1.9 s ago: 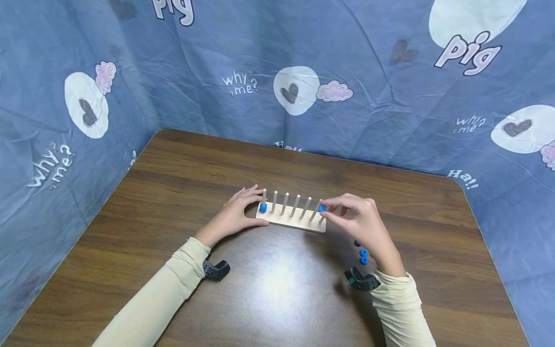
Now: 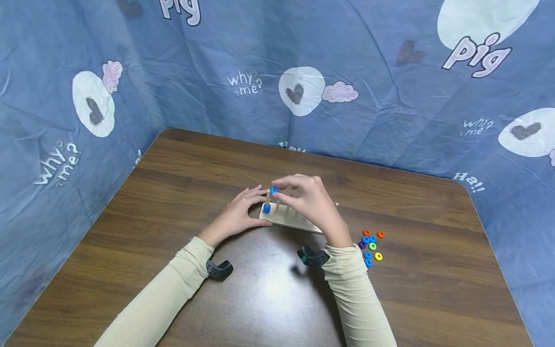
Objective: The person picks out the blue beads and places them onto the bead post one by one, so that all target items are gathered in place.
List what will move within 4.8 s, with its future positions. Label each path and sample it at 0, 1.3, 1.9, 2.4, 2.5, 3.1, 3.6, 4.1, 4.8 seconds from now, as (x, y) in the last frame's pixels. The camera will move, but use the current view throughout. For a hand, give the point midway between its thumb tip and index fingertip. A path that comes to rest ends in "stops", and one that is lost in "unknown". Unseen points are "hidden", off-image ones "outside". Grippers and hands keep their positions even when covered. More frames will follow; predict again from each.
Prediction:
blue ring bead: (274, 191) (267, 206) stops
right hand: (266, 190) (261, 189) (262, 189) (264, 190) (265, 190) (277, 192) (301, 195) (326, 203) (351, 218)

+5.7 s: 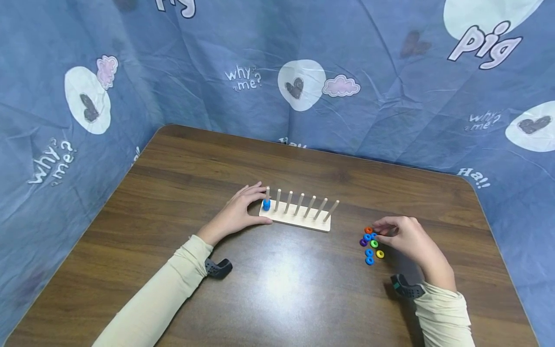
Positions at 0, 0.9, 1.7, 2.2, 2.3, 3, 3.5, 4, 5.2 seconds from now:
blue ring bead: (374, 236) (375, 234) (375, 229) (375, 226) (374, 226) (368, 220) (359, 212) (348, 202) (288, 189)
right hand: (364, 232) (362, 232) (363, 229) (364, 226) (363, 225) (358, 220) (349, 213) (337, 204) (278, 190)

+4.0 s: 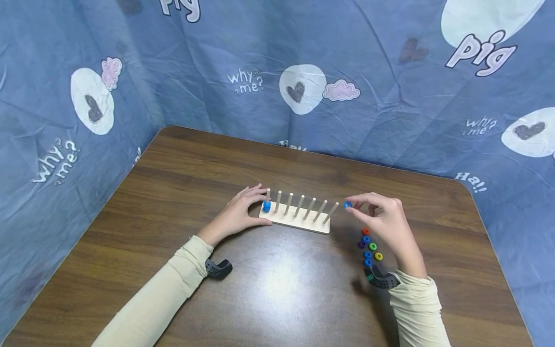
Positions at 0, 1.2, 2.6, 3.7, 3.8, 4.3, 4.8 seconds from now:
blue ring bead: (348, 204) (289, 190) (269, 189) (267, 202) stops
right hand: (337, 206) (279, 192) (260, 189) (260, 189) (260, 189) (262, 189) (267, 188)

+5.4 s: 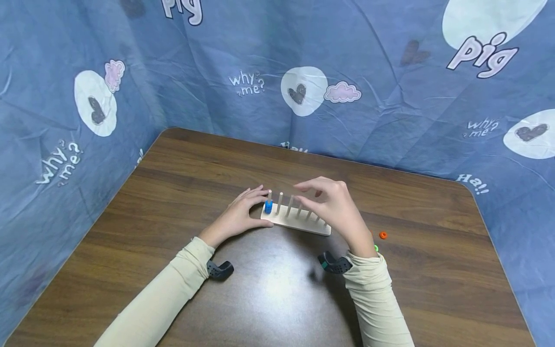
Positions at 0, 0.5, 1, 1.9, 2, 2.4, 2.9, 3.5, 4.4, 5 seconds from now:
blue ring bead: (368, 242) (368, 242) (368, 242) (368, 242) (368, 242) (368, 240) (368, 240) (367, 240) (371, 229) (367, 224)
right hand: (287, 193) (309, 200) (328, 209) (353, 231) (356, 233) (357, 236) (358, 238) (356, 238) (358, 228) (356, 225)

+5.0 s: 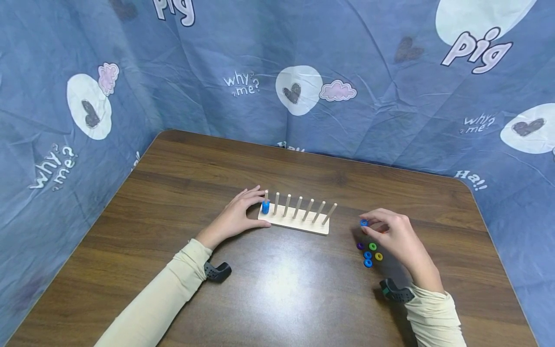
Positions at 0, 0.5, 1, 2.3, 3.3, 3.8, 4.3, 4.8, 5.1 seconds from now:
blue ring bead: (363, 223) (361, 219) (354, 211) (311, 196) (279, 190) (266, 190) (267, 191) (266, 200) (266, 202)
right hand: (353, 223) (350, 220) (342, 213) (299, 197) (268, 191) (256, 191) stops

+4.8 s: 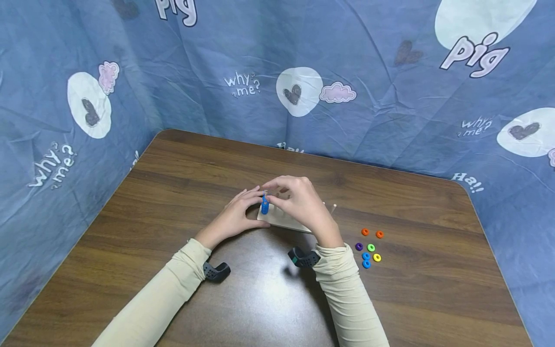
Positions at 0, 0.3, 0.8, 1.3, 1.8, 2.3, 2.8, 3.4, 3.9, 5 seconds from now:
right hand: (256, 193) (258, 192) (260, 192) (268, 192) (288, 194) (314, 198) (331, 210) (347, 223) (354, 243) (356, 252)

